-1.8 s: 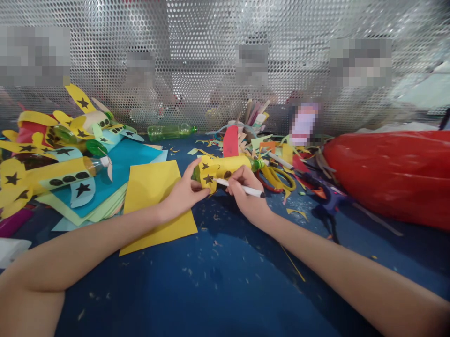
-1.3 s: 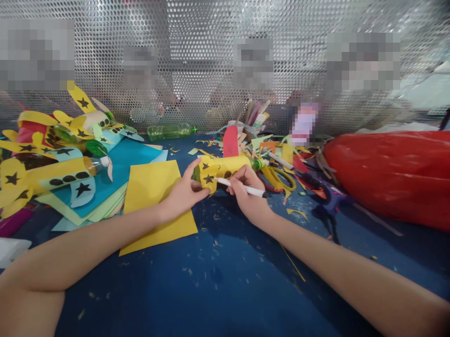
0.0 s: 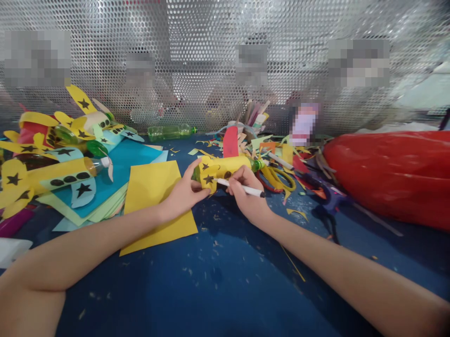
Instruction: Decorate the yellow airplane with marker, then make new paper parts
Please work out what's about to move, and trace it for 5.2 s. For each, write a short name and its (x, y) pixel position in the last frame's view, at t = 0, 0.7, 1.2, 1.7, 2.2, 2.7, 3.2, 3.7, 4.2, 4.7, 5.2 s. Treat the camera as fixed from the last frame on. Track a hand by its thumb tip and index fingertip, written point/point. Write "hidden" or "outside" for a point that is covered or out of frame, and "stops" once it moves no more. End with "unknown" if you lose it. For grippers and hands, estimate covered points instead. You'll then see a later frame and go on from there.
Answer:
yellow bottle airplane with red wings: (226, 168) (226, 168) (227, 169) (230, 169) (232, 173) (235, 172) (231, 168) (207, 148) (197, 149) stops
white marker with black end: (240, 187) (240, 187) (233, 206) (229, 214) (227, 227) (225, 226) (226, 223) (270, 172) (308, 141) (280, 160) (231, 183)
left hand: (211, 191)/(199, 160) (211, 191)/(200, 160) (212, 191)/(201, 160) (204, 181)/(203, 162) (199, 166)/(204, 168) (204, 176)/(201, 160) (202, 173)/(200, 160) (178, 146)/(179, 145) (172, 143)/(171, 143) (165, 143)/(165, 136) (218, 190)/(217, 183)
right hand: (230, 180)/(234, 185) (229, 179)/(234, 184) (223, 196)/(224, 201) (211, 226)/(210, 211) (210, 232)/(210, 223) (211, 226)/(209, 222) (211, 223)/(209, 218) (261, 166)/(254, 151) (289, 137)/(291, 138) (276, 164)/(275, 160) (218, 191)/(225, 186)

